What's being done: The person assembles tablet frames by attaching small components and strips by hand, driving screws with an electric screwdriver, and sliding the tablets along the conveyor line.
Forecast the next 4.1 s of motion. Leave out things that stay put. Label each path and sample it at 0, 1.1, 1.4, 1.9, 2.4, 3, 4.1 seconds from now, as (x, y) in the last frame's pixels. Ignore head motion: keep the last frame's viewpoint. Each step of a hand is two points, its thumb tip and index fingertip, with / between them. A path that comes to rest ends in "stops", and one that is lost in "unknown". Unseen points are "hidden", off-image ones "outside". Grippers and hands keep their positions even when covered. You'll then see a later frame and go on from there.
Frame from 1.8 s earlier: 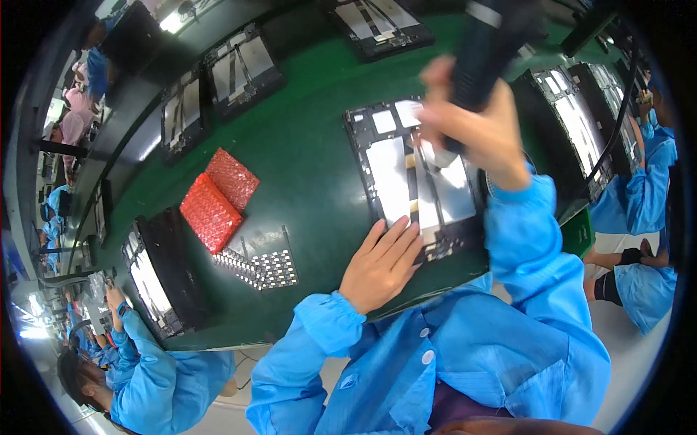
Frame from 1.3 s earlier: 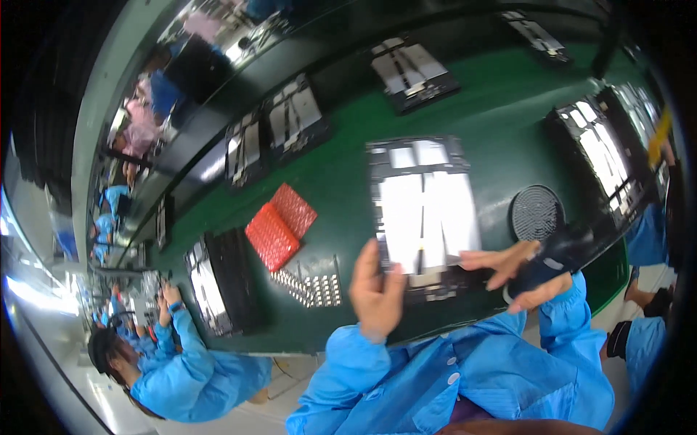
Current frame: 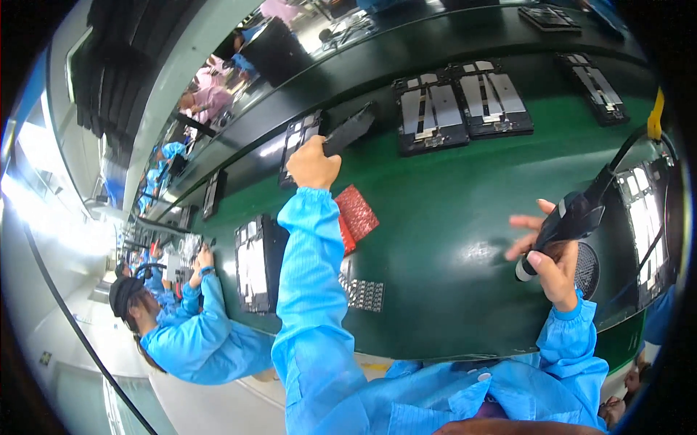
black electric screwdriver: (562, 226) (593, 246) (593, 246) (599, 245) (602, 247) (607, 250) (620, 212)
black and silver tablet frame: (348, 128) (481, 244) stops
sheet of small metal components: (366, 295) (366, 295) (366, 295) (393, 280) stops
left hand: (330, 157)/(325, 145) (338, 290)/(316, 267) (360, 295)/(333, 279) (379, 277)/(374, 265) (372, 269)/(368, 261) (385, 285)/(377, 273) (467, 234)/(463, 235)
right hand: (534, 255)/(542, 199) (578, 262)/(574, 201) (576, 263)/(573, 202) (574, 272)/(572, 206) (576, 273)/(574, 210) (550, 284)/(571, 218) (578, 220)/(592, 203)

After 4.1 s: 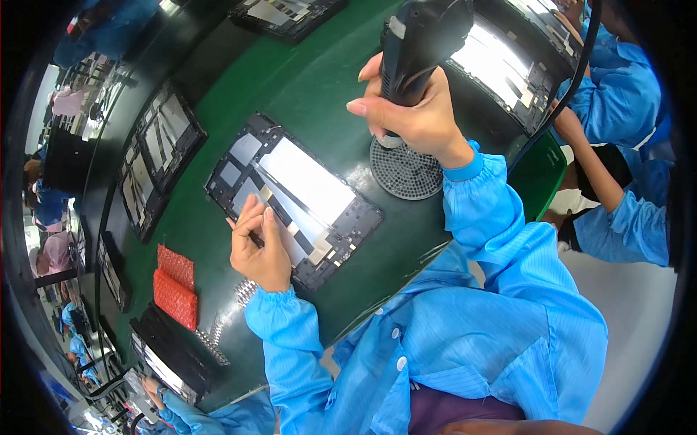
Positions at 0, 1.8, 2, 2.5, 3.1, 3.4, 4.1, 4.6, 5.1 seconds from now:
black electric screwdriver: (414, 54) (180, 157) (179, 155) (177, 161) (181, 174) (200, 182) (183, 153) (313, 60) (423, 44)
black and silver tablet frame: (170, 133) (170, 133) (170, 133) (170, 133) (170, 133) (129, 193) (98, 313) (164, 385) (160, 369)
black and silver tablet frame: (139, 190) (139, 190) (139, 190) (139, 190) (139, 190) (139, 190) (88, 339) (168, 381) (166, 365)
left hand: (265, 213)/(262, 217) (248, 213)/(251, 212) (250, 211)/(252, 210) (252, 212)/(250, 209) (248, 212)/(247, 206) (157, 217)/(149, 196) (117, 349)/(104, 347) (196, 414)/(177, 410) (197, 386)/(172, 381)
right hand: (355, 108)/(362, 76) (177, 231)/(164, 197) (177, 229)/(168, 200) (180, 230)/(171, 203) (183, 243)/(181, 219) (195, 242)/(192, 227) (180, 225)/(161, 192) (238, 153)/(215, 73) (368, 89)/(375, 61)

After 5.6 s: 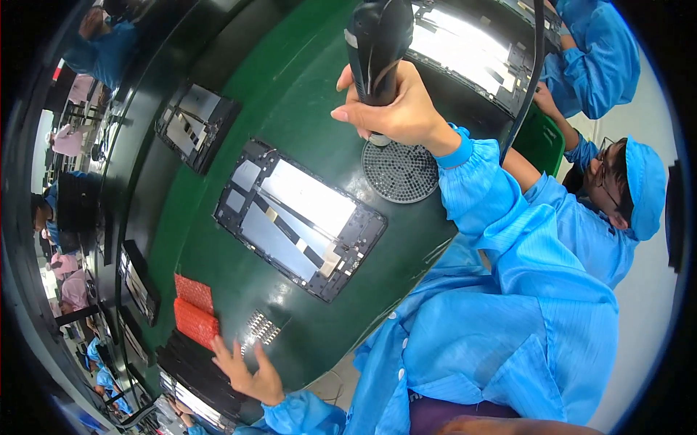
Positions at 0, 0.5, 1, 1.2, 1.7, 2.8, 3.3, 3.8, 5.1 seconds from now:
black electric screwdriver: (377, 54) (408, 39) (173, 203) (183, 194) (186, 198) (186, 207) (290, 210) (285, 256) (360, 93)
black and silver tablet frame: (300, 219) (300, 219) (300, 219) (300, 219) (300, 219) (300, 219) (262, 152) (178, 152) (178, 152)
black and silver tablet frame: (196, 125) (196, 125) (196, 125) (196, 125) (196, 125) (196, 125) (196, 125) (162, 173) (307, 232)
left hand: (254, 345)/(235, 340) (249, 250)/(256, 250) (263, 238)/(264, 232) (269, 243)/(266, 234) (270, 245)/(264, 236) (326, 298)/(317, 292) (289, 238)/(284, 214) (190, 212)/(175, 189) (265, 324)/(249, 317)
right hand: (342, 116)/(345, 88) (341, 104)/(342, 66) (191, 262)/(174, 236) (197, 252)/(184, 229) (198, 254)/(184, 231) (193, 261)/(189, 236) (285, 288)/(242, 244) (283, 288)/(266, 254) (302, 158)/(304, 119)

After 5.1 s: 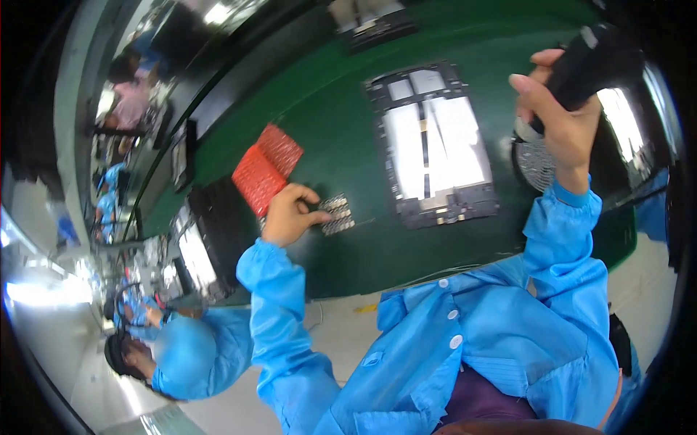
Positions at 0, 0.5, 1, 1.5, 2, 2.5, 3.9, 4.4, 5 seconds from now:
black electric screwdriver: (577, 74) (584, 67) (578, 58) (569, 51) (557, 37) (424, 44) (382, 85) (596, 76) (567, 68)
left hand: (324, 217)/(313, 203) (318, 210)/(312, 209) (411, 151)/(408, 156) (382, 156)/(380, 146) (392, 148)/(392, 146) (402, 143)/(395, 140) (385, 130)/(389, 124) (394, 152)/(381, 145) (392, 154)/(379, 146)
right hand: (517, 81)/(526, 60) (538, 72)/(549, 60) (533, 67)/(544, 56) (529, 66)/(538, 54) (479, 56)/(491, 24) (361, 109)/(363, 76) (345, 131)/(359, 104) (541, 76)/(556, 62) (517, 83)/(528, 67)

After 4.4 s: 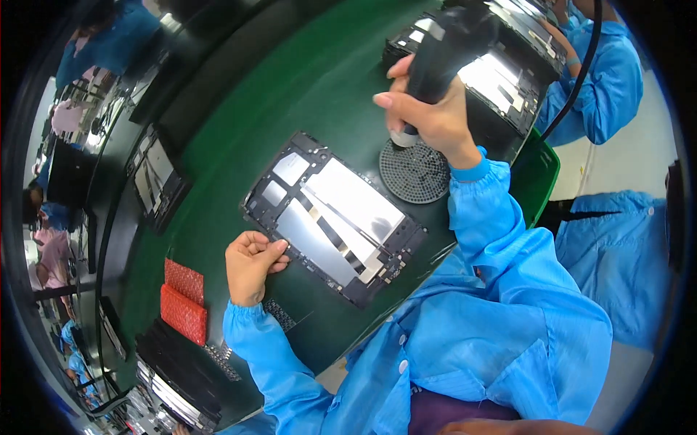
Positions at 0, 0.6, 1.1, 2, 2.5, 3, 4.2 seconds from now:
black electric screwdriver: (441, 60) (405, 70) (413, 55) (217, 177) (224, 178) (340, 152) (426, 79)
black and silver tablet frame: (172, 398) (172, 398) (172, 398) (172, 398) (172, 398) (172, 398) (167, 375)
black and silver tablet frame: (332, 217) (332, 217) (329, 221) (317, 251) (317, 251) (199, 130) (157, 174)
left hand: (281, 240)/(266, 238) (279, 243)/(265, 241) (252, 222)/(233, 208) (262, 213)/(259, 199) (305, 289)/(301, 275) (214, 178)/(204, 166) (173, 412)/(163, 402)
right hand: (379, 99)/(390, 72) (356, 122)/(363, 96) (338, 111)/(345, 75) (214, 238)/(203, 211) (219, 245)/(218, 223) (290, 226)/(286, 188) (350, 134)/(360, 96)

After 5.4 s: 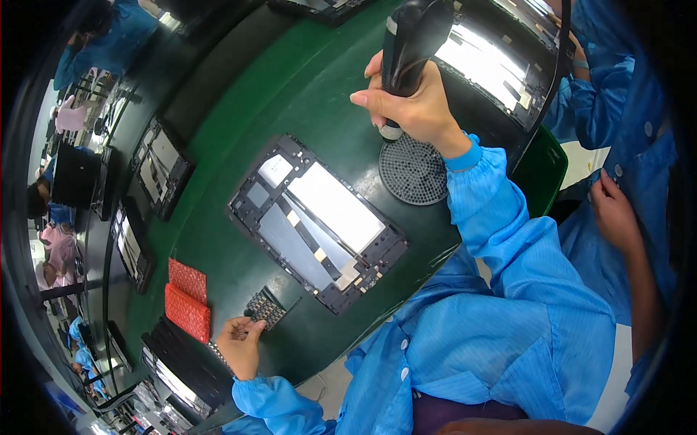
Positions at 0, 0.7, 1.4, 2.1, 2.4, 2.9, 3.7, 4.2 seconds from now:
black electric screwdriver: (409, 52) (410, 99) (211, 189) (211, 198) (206, 198) (180, 225) (421, 76) (412, 74)
black and silver tablet frame: (316, 223) (316, 223) (316, 223) (316, 223) (316, 223) (316, 223) (339, 234) (338, 236)
left hand: (262, 324)/(249, 320) (250, 303)/(245, 299) (268, 236)/(268, 235) (272, 237)/(265, 234) (270, 236)/(263, 234) (254, 233)/(236, 209) (293, 263)/(246, 218) (284, 261)/(243, 221)
right hand: (357, 100)/(366, 76) (339, 160)/(334, 104) (203, 254)/(185, 224) (207, 256)/(195, 226) (204, 256)/(193, 229) (204, 264)/(188, 231) (361, 125)/(370, 94) (352, 124)/(363, 91)

